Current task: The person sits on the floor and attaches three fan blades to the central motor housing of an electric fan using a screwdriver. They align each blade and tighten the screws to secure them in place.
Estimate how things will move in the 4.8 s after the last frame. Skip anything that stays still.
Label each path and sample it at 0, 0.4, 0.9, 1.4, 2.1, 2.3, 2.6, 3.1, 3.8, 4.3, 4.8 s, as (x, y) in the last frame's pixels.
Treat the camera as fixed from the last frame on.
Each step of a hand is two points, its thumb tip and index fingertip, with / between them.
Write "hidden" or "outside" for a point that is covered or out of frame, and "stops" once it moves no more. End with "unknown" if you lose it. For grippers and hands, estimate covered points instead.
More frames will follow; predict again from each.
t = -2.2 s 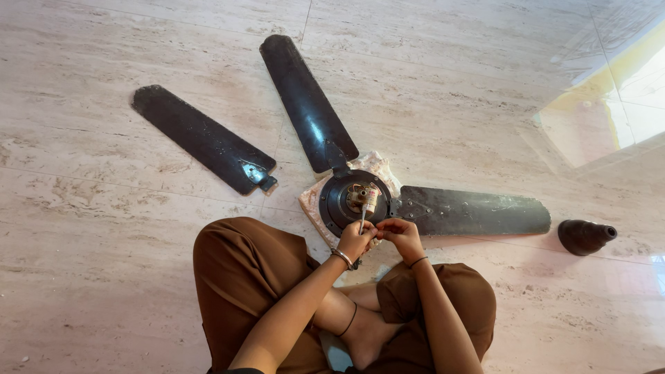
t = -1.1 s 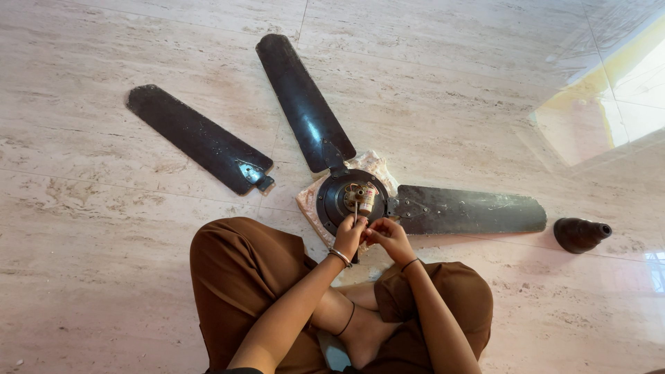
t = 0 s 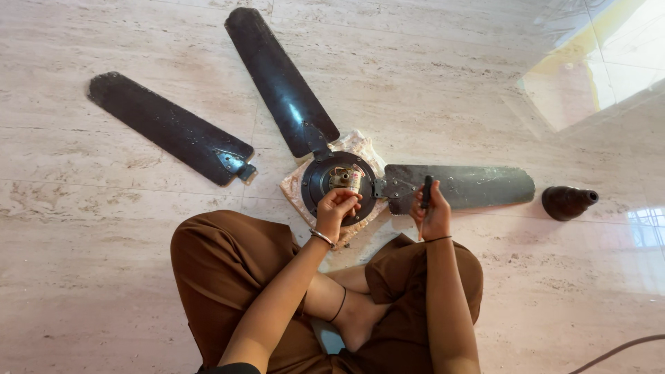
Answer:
black-handled screwdriver: (425, 203) (386, 204) (387, 209) (407, 203) (393, 211) stops
left hand: (354, 198)/(352, 195) (364, 209)/(364, 206) (363, 205)/(361, 206) (387, 231)/(384, 225) (394, 227)/(397, 215) (391, 225)/(394, 214) (391, 225)/(396, 216) (391, 226)/(395, 221) (392, 237)/(395, 222) (392, 226)/(397, 223) (391, 219)/(404, 218)
right hand: (439, 183)/(423, 192) (372, 205)/(369, 204) (371, 211)/(371, 204) (403, 200)/(402, 189) (385, 209)/(379, 196) stops

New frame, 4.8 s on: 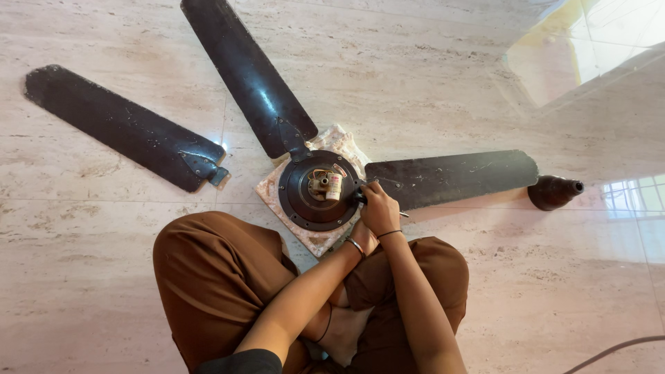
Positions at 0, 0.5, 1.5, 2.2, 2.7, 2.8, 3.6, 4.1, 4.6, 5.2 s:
black-handled screwdriver: (377, 204) (379, 194) (375, 204) (373, 207) (375, 206) (375, 206) (392, 195) (405, 188) (401, 183) (393, 187)
left hand: (374, 207)/(387, 206) (381, 209)/(387, 208) (374, 213)/(387, 208) (372, 210)/(392, 209) (375, 211)/(392, 211) (375, 212)/(392, 212) (376, 214)/(385, 215) (380, 214)/(388, 218) (373, 235)/(378, 239) (362, 245)/(363, 240)
right hand: (368, 203)/(361, 188) (372, 192)/(367, 186) (368, 204)/(357, 192) (363, 207)/(363, 198) (365, 207)/(361, 200) (365, 206)/(361, 200) (380, 190)/(382, 178) (413, 181)/(405, 178) (405, 180)/(407, 176) (387, 180)/(398, 193)

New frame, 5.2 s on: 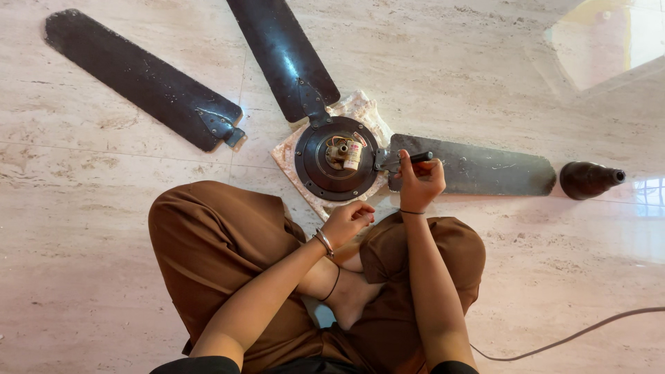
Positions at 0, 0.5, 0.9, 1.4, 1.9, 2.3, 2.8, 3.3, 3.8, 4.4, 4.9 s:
black-handled screwdriver: (410, 160) (406, 159) (401, 156) (395, 151) (413, 150) (428, 196) (425, 194) (423, 198) (426, 193) (427, 194) (422, 195)
left hand: (371, 217)/(372, 212) (374, 220)/(375, 214) (375, 220)/(375, 215) (389, 174)/(389, 160) (384, 163)/(380, 152) (372, 190)/(373, 185) (370, 199)/(371, 194) stops
right hand: (405, 152)/(415, 167) (399, 152)/(410, 165) (392, 150)/(407, 164) (391, 154)/(399, 161) (403, 150)/(416, 161) (433, 178)/(435, 182) (423, 176)/(427, 181) (417, 180)/(423, 185) (418, 179)/(428, 183) (417, 181)/(425, 186) (409, 184)/(416, 186)

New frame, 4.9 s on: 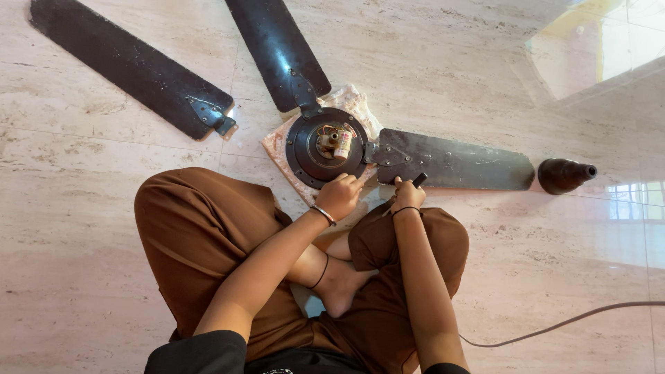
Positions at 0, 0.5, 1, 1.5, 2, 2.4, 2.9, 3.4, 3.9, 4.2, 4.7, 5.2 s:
black-handled screwdriver: (409, 190) (427, 172) (399, 156) (397, 160) (394, 159) (391, 156) (400, 145) (387, 147) (391, 148) (395, 142) (424, 149) (393, 150)
left hand: (359, 191)/(360, 188) (368, 198)/(366, 197) (366, 204)/(364, 203) (366, 204)/(365, 202) (366, 205)/(365, 203) (371, 171)/(372, 163) (390, 148)/(401, 143) (376, 138)/(378, 134) (367, 143)/(371, 133) (368, 145)/(373, 131) (370, 138)/(365, 125) (363, 143)/(371, 124)
right hand: (397, 179)/(404, 181) (426, 170)/(436, 158) (389, 154)/(406, 149) (388, 157)/(407, 152) (385, 156)/(402, 151) (385, 153)/(397, 146) (384, 145)/(398, 136) (382, 146)/(393, 137) (386, 146)/(397, 139) (389, 141)/(400, 136) (424, 145)/(426, 141) (386, 148)/(392, 144)

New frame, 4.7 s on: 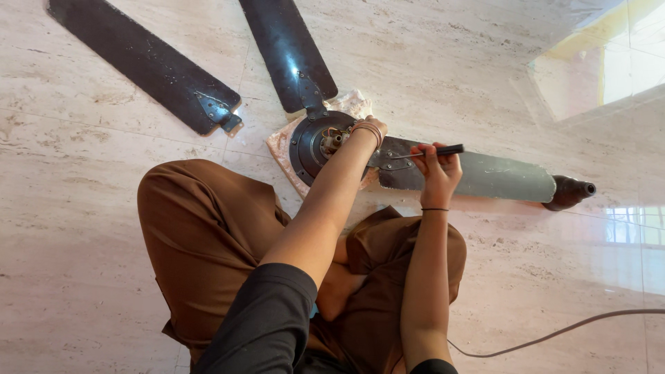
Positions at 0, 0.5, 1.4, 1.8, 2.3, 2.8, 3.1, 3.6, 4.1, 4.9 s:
black-handled screwdriver: (429, 153) (399, 152) (392, 153) (388, 150) (385, 154) (387, 156) (391, 155) (390, 149) stops
right hand: (430, 148)/(432, 145) (391, 150)/(398, 146) (381, 154)/(388, 151) (377, 153)/(394, 142) (394, 150)/(394, 140) (388, 154)/(398, 150) (406, 149)/(411, 140) (409, 145)/(410, 136) (402, 145)/(403, 139) (390, 145)/(397, 139)

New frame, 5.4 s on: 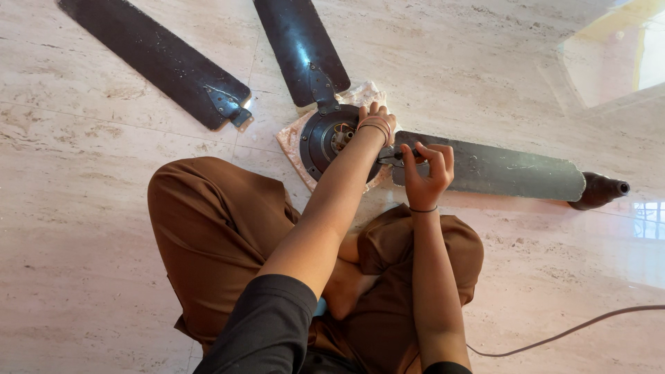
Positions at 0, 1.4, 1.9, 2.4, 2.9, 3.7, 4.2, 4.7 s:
right hand: (403, 145)/(416, 143) (404, 153)/(414, 138) (405, 150)/(414, 138) (399, 153)/(402, 136) (402, 148)/(414, 144) (416, 148)/(430, 136) (399, 151)/(408, 147) (401, 149)/(416, 134)

